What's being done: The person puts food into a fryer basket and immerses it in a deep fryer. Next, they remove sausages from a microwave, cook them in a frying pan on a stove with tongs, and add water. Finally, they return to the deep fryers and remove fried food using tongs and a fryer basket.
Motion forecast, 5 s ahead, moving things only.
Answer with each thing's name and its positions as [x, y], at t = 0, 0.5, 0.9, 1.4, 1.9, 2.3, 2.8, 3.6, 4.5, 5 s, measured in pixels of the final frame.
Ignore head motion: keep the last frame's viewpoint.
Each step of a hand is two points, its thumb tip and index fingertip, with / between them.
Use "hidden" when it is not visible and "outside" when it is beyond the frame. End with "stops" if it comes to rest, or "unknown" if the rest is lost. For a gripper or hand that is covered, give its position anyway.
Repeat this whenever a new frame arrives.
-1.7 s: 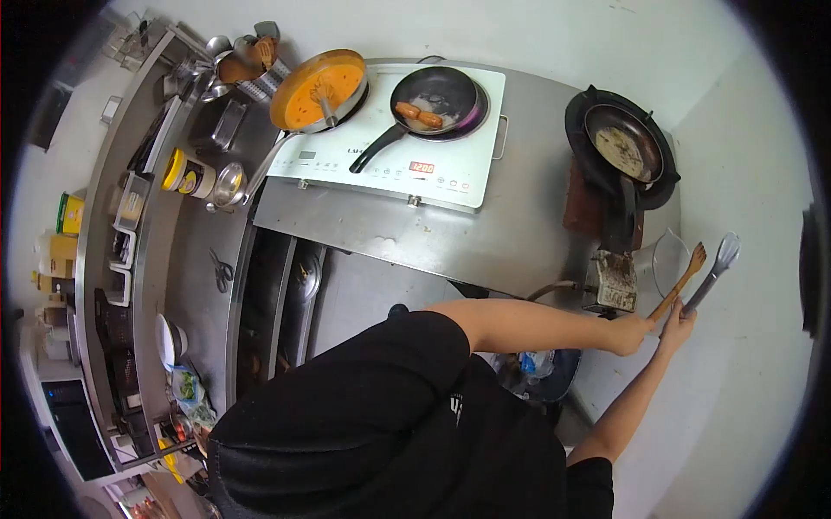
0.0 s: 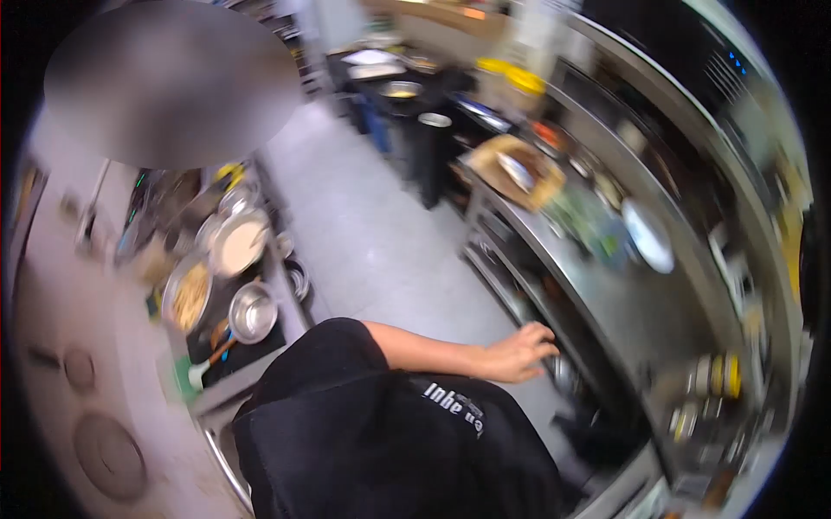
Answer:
metal tongs: hidden [489, 80] [261, 79] [202, 134] [190, 131] [183, 113] [173, 106] [188, 133] [197, 132] [189, 120]
wire fryer basket with black handle: hidden [174, 194] [174, 194] [174, 194] [170, 189] [167, 165] [176, 157] [173, 164] stops
battered green fritter: hidden hidden hidden [180, 173] [180, 173] [179, 160] [165, 160] [172, 161] stops
battered green fritter: hidden hidden hidden [195, 166] [195, 166] [195, 166] [195, 166] [195, 166] [196, 166] [187, 146]
battered green fritter: hidden hidden hidden [196, 159] [196, 159] [196, 159] [196, 159] [178, 148] [177, 112] [177, 112]

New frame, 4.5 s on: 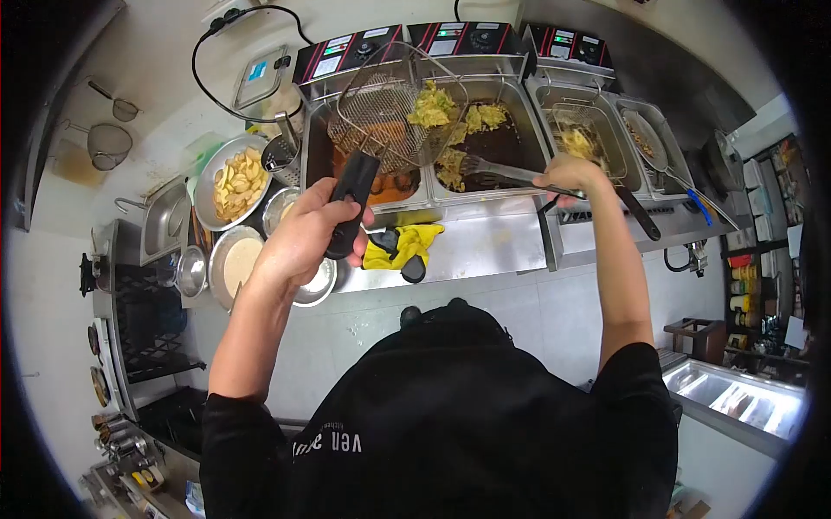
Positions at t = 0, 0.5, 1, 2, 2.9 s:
metal tongs: [514, 173] [535, 153] [505, 90] [524, 112] [514, 123]
battered green fritter: [432, 108] [424, 113] [433, 114] [416, 112] [432, 119]
battered green fritter: [451, 167] [485, 144] [423, 89] [398, 89] [416, 102]
battered green fritter: [486, 117] [486, 117] [486, 117] [472, 111] [417, 86]
left hand: [356, 202]/[359, 195] [341, 206]/[344, 199] [340, 194]/[346, 192] [321, 192]/[329, 188] [338, 192]/[346, 191]
right hand: [540, 182]/[549, 188] [570, 170]/[572, 172] [544, 115]/[554, 123] [553, 136]/[553, 137] [528, 136]/[530, 137]

